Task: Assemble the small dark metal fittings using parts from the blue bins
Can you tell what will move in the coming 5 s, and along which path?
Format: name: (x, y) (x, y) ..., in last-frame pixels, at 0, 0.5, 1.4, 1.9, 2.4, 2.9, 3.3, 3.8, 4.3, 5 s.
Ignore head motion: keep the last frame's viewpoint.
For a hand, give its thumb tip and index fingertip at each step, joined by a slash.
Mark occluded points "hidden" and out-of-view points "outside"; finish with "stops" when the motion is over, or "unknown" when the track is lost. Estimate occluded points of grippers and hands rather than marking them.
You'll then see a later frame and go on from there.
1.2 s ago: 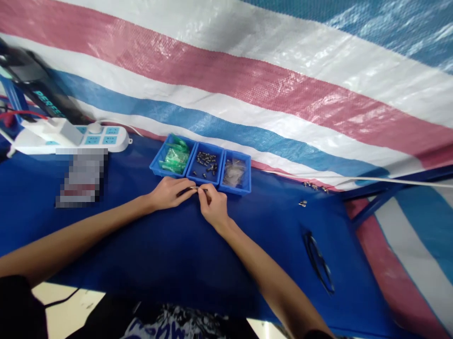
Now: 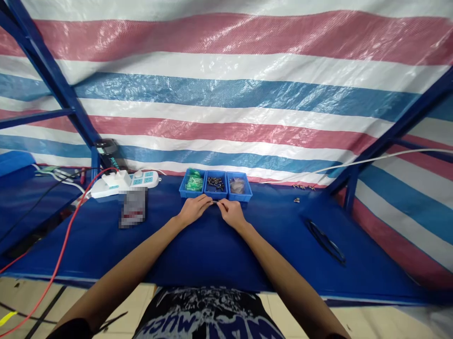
left hand: (212, 203)/(213, 201) (211, 202)/(213, 201) (210, 200)/(211, 200) (211, 193)/(213, 193) stops

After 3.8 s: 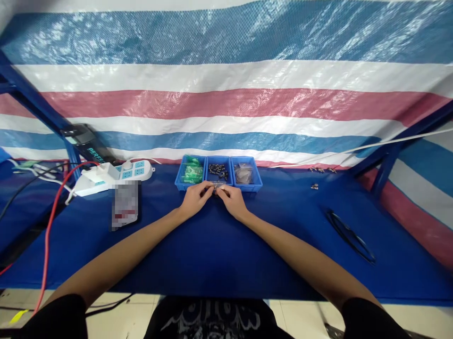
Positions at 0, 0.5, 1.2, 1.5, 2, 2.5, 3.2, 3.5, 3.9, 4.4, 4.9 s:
small clear plastic parts bag: (216, 189) (215, 189) (214, 189) (214, 190) (214, 192) (216, 191) (217, 193) (230, 184) (244, 174) hidden hidden

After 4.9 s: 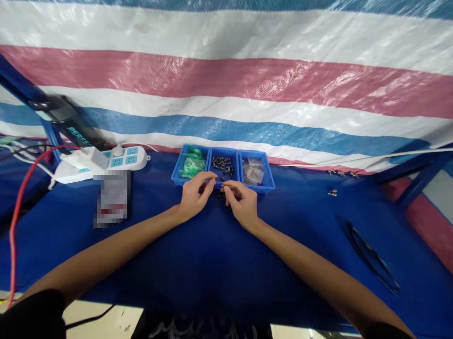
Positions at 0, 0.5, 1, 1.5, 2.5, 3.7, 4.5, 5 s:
small dark metal fitting: (222, 185) (221, 188) (221, 189) (219, 191) stops
left hand: (213, 183)/(216, 179) (219, 188)/(221, 185) (221, 192)/(221, 189) (217, 190)/(217, 194) (218, 190)/(218, 193) (219, 193)/(223, 189) (218, 193)/(216, 190) (218, 192)/(219, 190)
right hand: (225, 188)/(222, 185) (226, 189)/(224, 185) (225, 188)/(223, 193) (222, 189)/(223, 201) stops

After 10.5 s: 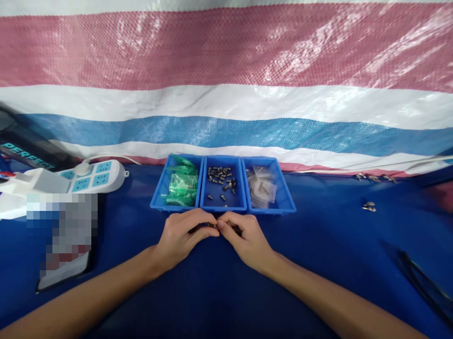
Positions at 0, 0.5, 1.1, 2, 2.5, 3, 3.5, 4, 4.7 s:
left hand: (218, 231)/(217, 225) (219, 231)/(217, 226) (219, 229)/(217, 223) (208, 217)/(214, 216) (213, 225)/(213, 221) (209, 221)/(213, 220) (215, 227)/(211, 222) (205, 217)/(210, 216) (202, 215)/(209, 214)

